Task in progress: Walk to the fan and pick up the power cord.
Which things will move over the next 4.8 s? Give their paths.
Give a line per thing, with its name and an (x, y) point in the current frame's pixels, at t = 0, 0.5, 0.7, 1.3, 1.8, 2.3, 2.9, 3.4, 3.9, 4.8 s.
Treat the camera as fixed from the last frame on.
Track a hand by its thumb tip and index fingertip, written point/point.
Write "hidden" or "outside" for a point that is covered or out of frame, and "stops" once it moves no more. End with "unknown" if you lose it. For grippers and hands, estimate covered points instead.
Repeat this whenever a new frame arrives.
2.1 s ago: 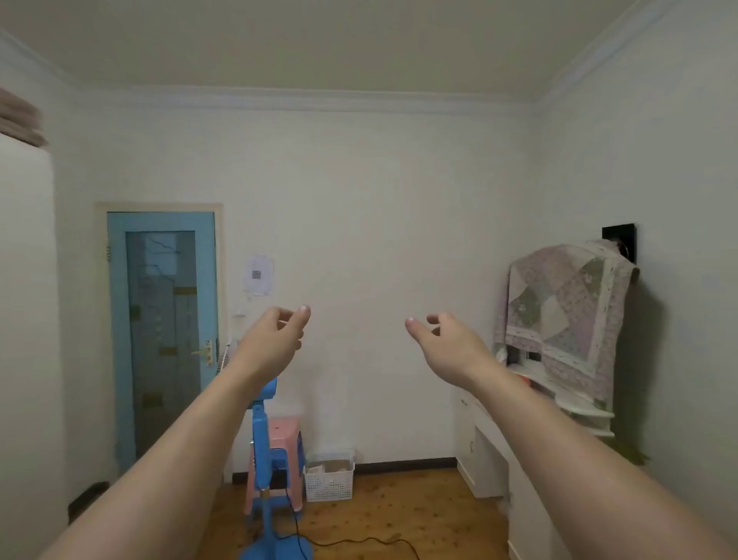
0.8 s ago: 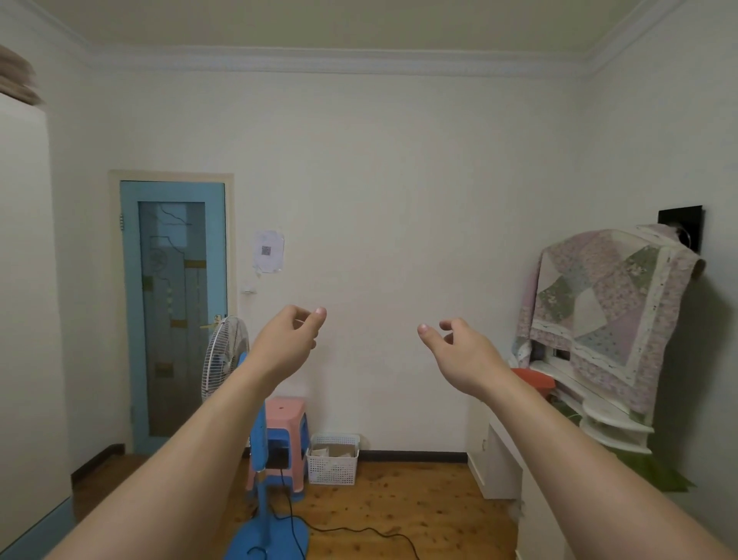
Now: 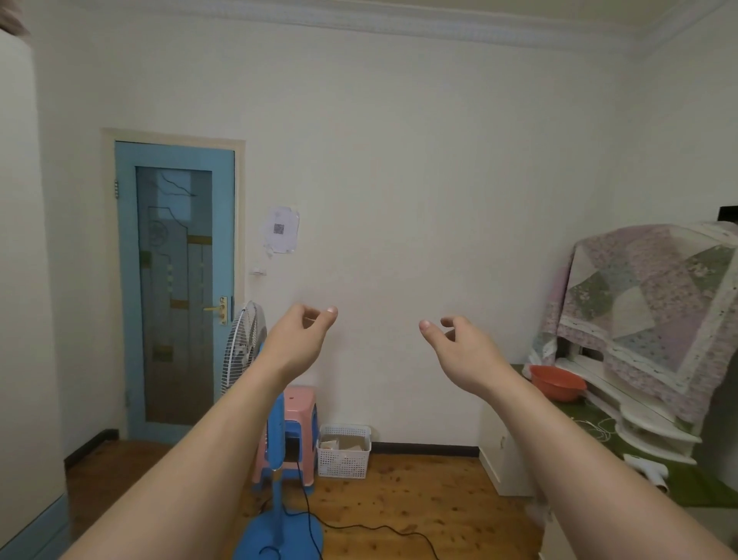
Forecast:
left hand: (331, 305)/(322, 315) (282, 297)/(277, 306) (277, 296)/(273, 306) (302, 298)/(296, 306) (347, 304)/(336, 311) (377, 308)/(366, 313) (375, 315)/(364, 321) (351, 314)/(342, 320) (313, 311)/(307, 317) (301, 307)/(297, 312)
right hand: (425, 318)/(442, 317) (359, 307)/(382, 308) (352, 310)/(376, 310) (372, 315)/(391, 314) (401, 317)/(411, 318) (426, 321)/(432, 323) (417, 330)/(424, 331) (388, 324)/(396, 326) (346, 319)/(356, 321) (329, 311)/(341, 313)

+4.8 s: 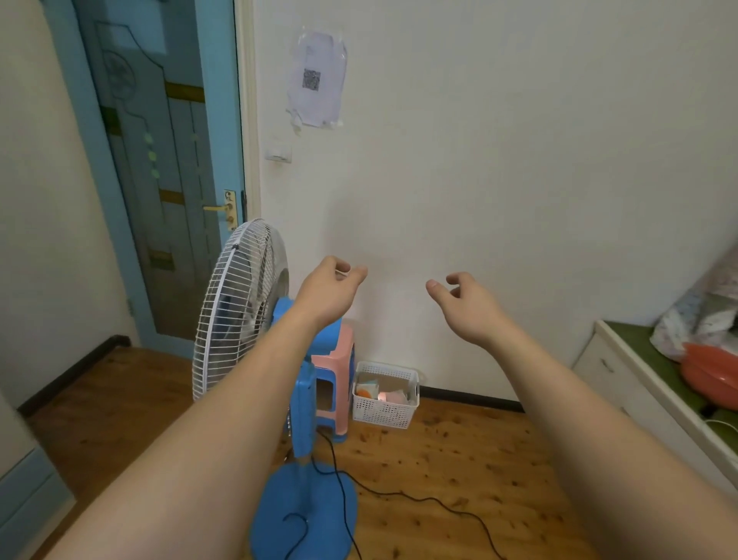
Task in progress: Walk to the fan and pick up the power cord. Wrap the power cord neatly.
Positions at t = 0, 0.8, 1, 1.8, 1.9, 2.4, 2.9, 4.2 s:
left hand: (363, 263)/(352, 268) (434, 257)/(420, 262) (450, 264)/(436, 269) (432, 301)/(422, 305) (426, 307)/(419, 310) (392, 356)/(385, 359) (377, 406)/(370, 407) (334, 469)/(328, 461)
right hand: (430, 278)/(448, 276) (476, 271)/(483, 273) (485, 277)/(490, 280) (464, 311)/(468, 313) (458, 316)/(461, 318) (416, 363)/(419, 363) (396, 407)/(402, 405) (355, 472)/(361, 470)

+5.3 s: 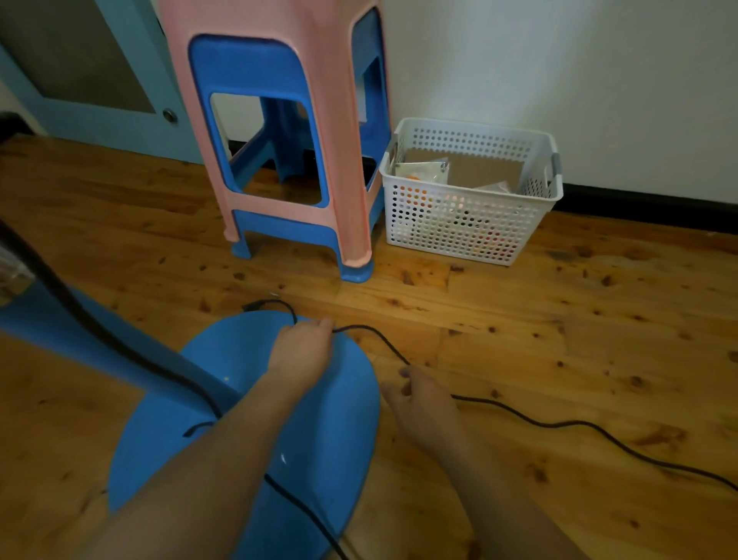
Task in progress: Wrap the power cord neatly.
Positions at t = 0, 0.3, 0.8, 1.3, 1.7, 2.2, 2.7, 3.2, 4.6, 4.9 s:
black power cord with plug: (490, 402) (503, 380) (521, 345) (491, 322) (438, 335) (435, 357) (428, 362) (387, 444) (396, 363) (385, 381)
left hand: (329, 329)/(325, 332) (359, 300)/(357, 313) (420, 263)/(425, 279) (418, 249)/(442, 260) (395, 369)/(405, 381) (392, 436)/(377, 445) (405, 426)/(420, 433) (431, 305)/(468, 353) (422, 232)/(413, 168) (438, 283)/(439, 206)
right hand: (382, 375)/(400, 364) (383, 363)/(400, 345) (406, 368)/(407, 363) (413, 354)/(399, 345) (429, 344)/(419, 325) (435, 317)/(444, 299) (431, 311)/(427, 285) (406, 310)/(379, 348) (396, 380)/(393, 380) (393, 393)/(396, 391)

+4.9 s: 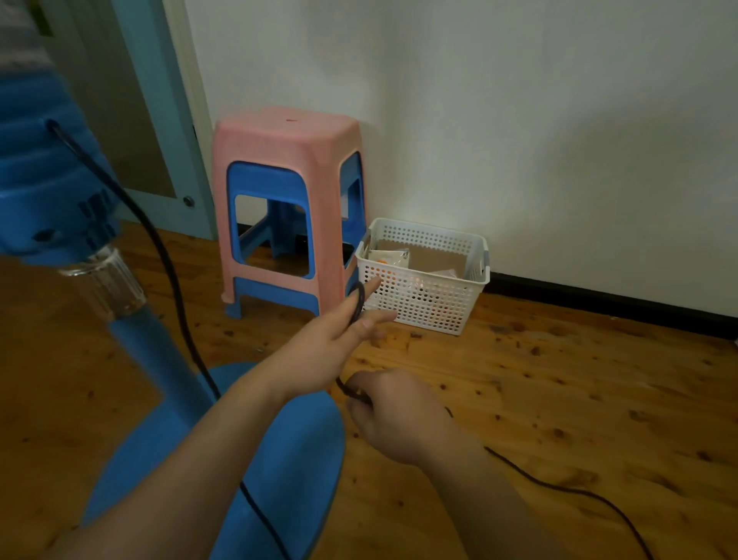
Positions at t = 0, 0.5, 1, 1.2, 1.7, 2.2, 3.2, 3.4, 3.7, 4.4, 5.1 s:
black power cord with plug: (346, 387) (326, 401) (356, 371) (358, 348) (329, 357) (340, 366) (324, 342) (330, 344) (333, 347) (337, 363) (340, 342)
left hand: (378, 316)/(382, 275) (353, 335)/(359, 289) (355, 334)/(351, 386) (354, 324)/(353, 378) (346, 326)/(343, 365) (362, 331)/(364, 365) (344, 311)/(367, 291) (351, 329)/(375, 322) (349, 346)/(366, 342) (360, 339)/(362, 376) (358, 320)/(382, 296)
right hand: (351, 395)/(354, 398) (330, 400)/(317, 391) (350, 371)/(345, 370) (364, 349)/(368, 345) (379, 318)/(375, 315) (389, 307)/(394, 338) (332, 389)/(323, 384) (346, 388)/(341, 381) (360, 363)/(342, 359) (383, 315)/(378, 314) (360, 369)/(354, 381)

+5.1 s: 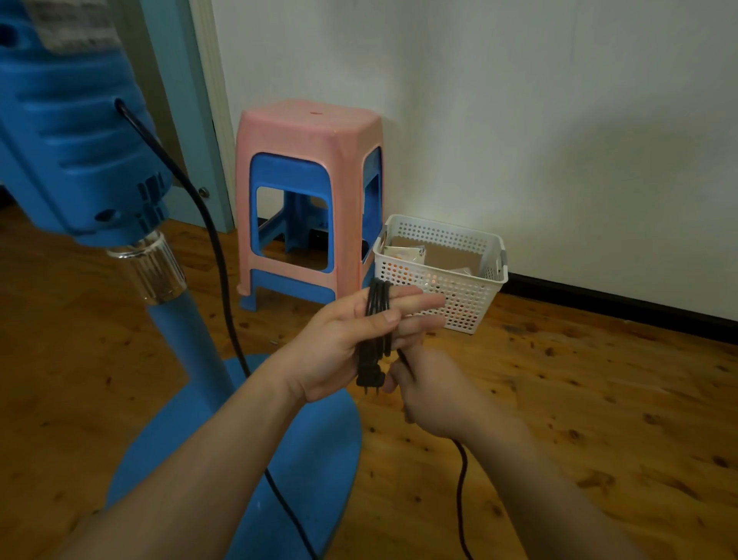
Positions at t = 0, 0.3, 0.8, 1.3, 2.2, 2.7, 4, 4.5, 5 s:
black power cord with plug: (376, 335) (371, 330) (374, 328) (382, 347) (387, 343) (371, 329) (378, 346) (391, 363) (385, 338)
left hand: (400, 313)/(421, 290) (396, 312)/(411, 280) (394, 329)/(416, 318) (399, 332)/(384, 365) (407, 317)/(406, 339) (388, 288)/(402, 291) (400, 334)/(394, 360) (408, 342)/(391, 372) (406, 310)/(402, 336)
right hand: (392, 362)/(385, 374) (375, 372)/(368, 377) (386, 377)/(384, 383) (400, 357)/(404, 351) (410, 328)/(389, 317) (380, 375)/(370, 377) (401, 347)/(385, 324) (426, 324)/(413, 328) (393, 361)/(387, 368)

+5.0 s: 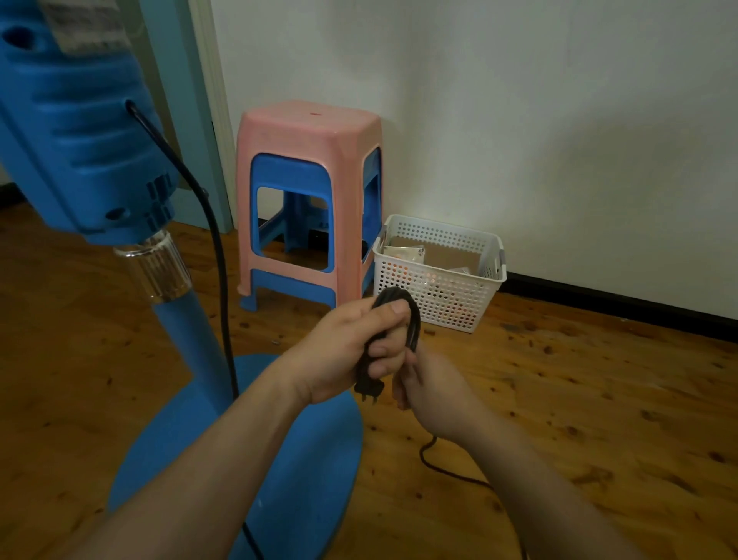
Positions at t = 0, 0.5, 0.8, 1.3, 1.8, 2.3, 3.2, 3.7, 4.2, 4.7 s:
black power cord with plug: (387, 335) (361, 320) (357, 320) (366, 323) (387, 346) (404, 349) (364, 319) (377, 324) (373, 342) (406, 356)
left hand: (409, 306)/(405, 332) (383, 292)/(392, 298) (384, 294)/(394, 305) (391, 326)/(391, 331) (419, 359)/(385, 372) (415, 324)/(394, 355) (389, 293)/(395, 287) (401, 333)/(400, 328) (410, 349)/(376, 367) (421, 329)/(404, 364)
right hand: (395, 358)/(389, 364) (362, 388)/(356, 379) (380, 381)/(371, 384) (392, 373)/(385, 374) (429, 333)/(419, 327) (428, 323)/(413, 340) (379, 388)/(357, 357) (402, 377)/(378, 374) (432, 336)/(411, 318) (431, 324)/(409, 316)

